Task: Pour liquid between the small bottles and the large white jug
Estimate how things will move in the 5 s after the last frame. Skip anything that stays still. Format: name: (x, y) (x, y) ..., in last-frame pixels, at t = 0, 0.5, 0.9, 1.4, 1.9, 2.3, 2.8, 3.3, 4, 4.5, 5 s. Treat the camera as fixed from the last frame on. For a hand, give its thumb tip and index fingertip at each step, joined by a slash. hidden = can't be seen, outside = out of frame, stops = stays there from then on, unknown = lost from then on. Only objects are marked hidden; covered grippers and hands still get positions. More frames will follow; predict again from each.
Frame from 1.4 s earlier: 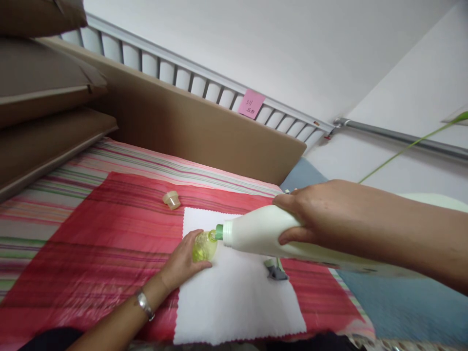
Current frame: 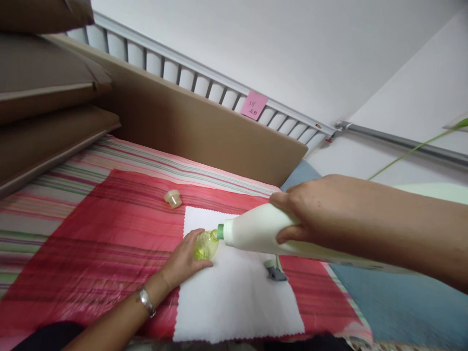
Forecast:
large white detergent jug: (322, 232) (322, 232) (301, 243) (285, 251) (243, 228) (245, 229) (245, 224) stops
clear yellow ribbed bottle: (205, 247) (206, 247) (205, 246) (203, 245) (196, 249) (185, 263) (202, 273) (205, 276) (206, 276) (209, 272) (210, 274)
gray and green spray head: (276, 270) (276, 270) (276, 270) (276, 270) (276, 270) (276, 270) (276, 270) (273, 270) (358, 305) (262, 262) (233, 255)
left hand: (211, 261)/(205, 230) (211, 262)/(205, 231) (210, 261)/(204, 229) (208, 258)/(201, 227) (202, 254)/(192, 231) (195, 268)/(177, 243) (210, 279)/(194, 250) (213, 283)/(199, 256) (213, 283)/(200, 257) stops

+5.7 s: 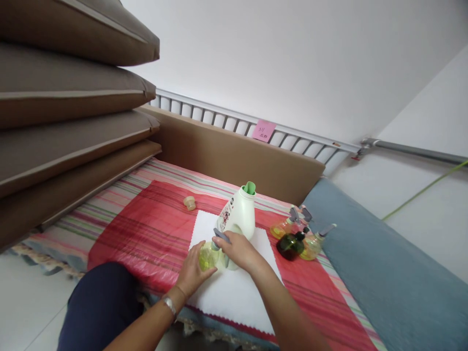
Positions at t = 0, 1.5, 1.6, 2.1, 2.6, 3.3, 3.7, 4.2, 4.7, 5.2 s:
right hand: (215, 236)/(218, 243) (211, 247)/(214, 239) (210, 249)/(214, 240) (213, 247)/(212, 236) (213, 249)/(214, 241) (211, 248)/(213, 240) (210, 249)/(214, 239) (210, 247)/(213, 234) (209, 245)/(211, 237) (229, 243)/(228, 232)

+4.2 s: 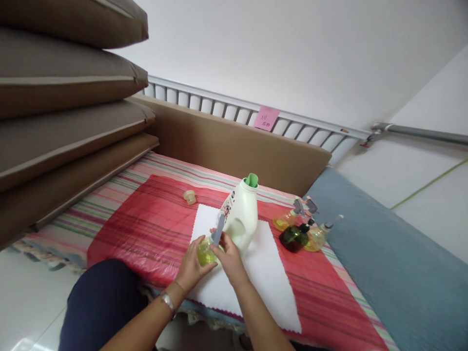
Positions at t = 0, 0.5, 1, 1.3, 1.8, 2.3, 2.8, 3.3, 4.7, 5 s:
right hand: (209, 243)/(212, 229) (208, 240)/(210, 232) (229, 239)/(228, 228) (220, 230)/(215, 226) (228, 229)/(212, 228) (213, 226)/(226, 231) (215, 235)/(214, 229) (215, 228)/(213, 219) (216, 230)/(215, 220) (213, 228)/(211, 224)

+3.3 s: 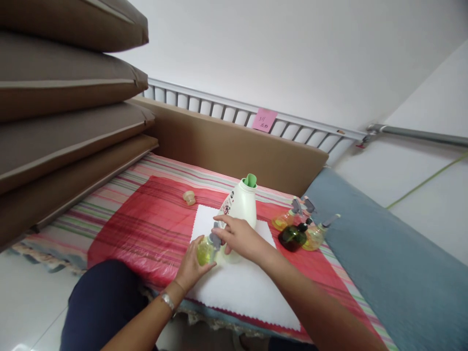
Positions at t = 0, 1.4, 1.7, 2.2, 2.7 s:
gray and green spray head: (216, 237) (213, 231) (214, 239) (216, 236) (212, 225)
right hand: (215, 227)/(213, 219) (216, 229)/(215, 220) (213, 228)/(211, 223) (218, 233)/(211, 228) (209, 228)/(221, 238)

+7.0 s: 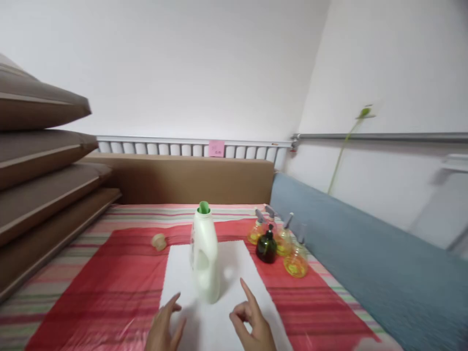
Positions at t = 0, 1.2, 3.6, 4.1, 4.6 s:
clear yellow ribbed bottle: (296, 261) (296, 261) (307, 256) (313, 262) (270, 286)
gray and green spray head: (301, 237) (301, 237) (312, 244) (279, 235) (222, 255)
left hand: (182, 311)/(177, 292) (165, 291)/(152, 259) (187, 325)/(191, 304) (225, 283)/(223, 270) (239, 272)/(234, 261)
right hand: (235, 309)/(241, 282) (231, 283)/(237, 243) (294, 250)/(305, 251) (288, 284)/(271, 253) (261, 310)/(226, 265)

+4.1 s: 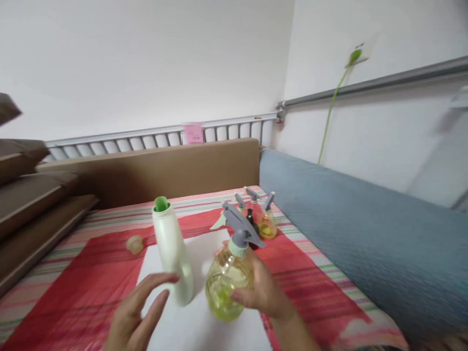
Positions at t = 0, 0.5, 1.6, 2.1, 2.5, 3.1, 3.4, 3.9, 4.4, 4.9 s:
clear yellow ribbed bottle: (228, 285) (159, 337) (173, 283) (178, 293) (174, 291) (177, 288) (185, 272) (178, 287) (167, 292) (168, 294)
gray and green spray head: (240, 226) (144, 271) (118, 247) (142, 235) (130, 252) (128, 247) (148, 235) (121, 259) (102, 274) (104, 268)
left hand: (165, 299)/(171, 280) (167, 290)/(173, 271) (146, 255)/(150, 236) (139, 260)/(154, 237) (145, 267)/(155, 249) (112, 245)/(137, 232) (71, 281)/(117, 248) (131, 269)/(141, 249) (140, 268)/(137, 256) (140, 262)/(136, 249)
right hand: (233, 294)/(225, 252) (183, 344)/(163, 278) (190, 292)/(186, 260) (197, 269)/(160, 300) (196, 273)/(169, 284) (195, 268)/(166, 290) (201, 261)/(183, 268) (197, 267)/(170, 283) (189, 283)/(176, 271) (196, 275)/(169, 271)

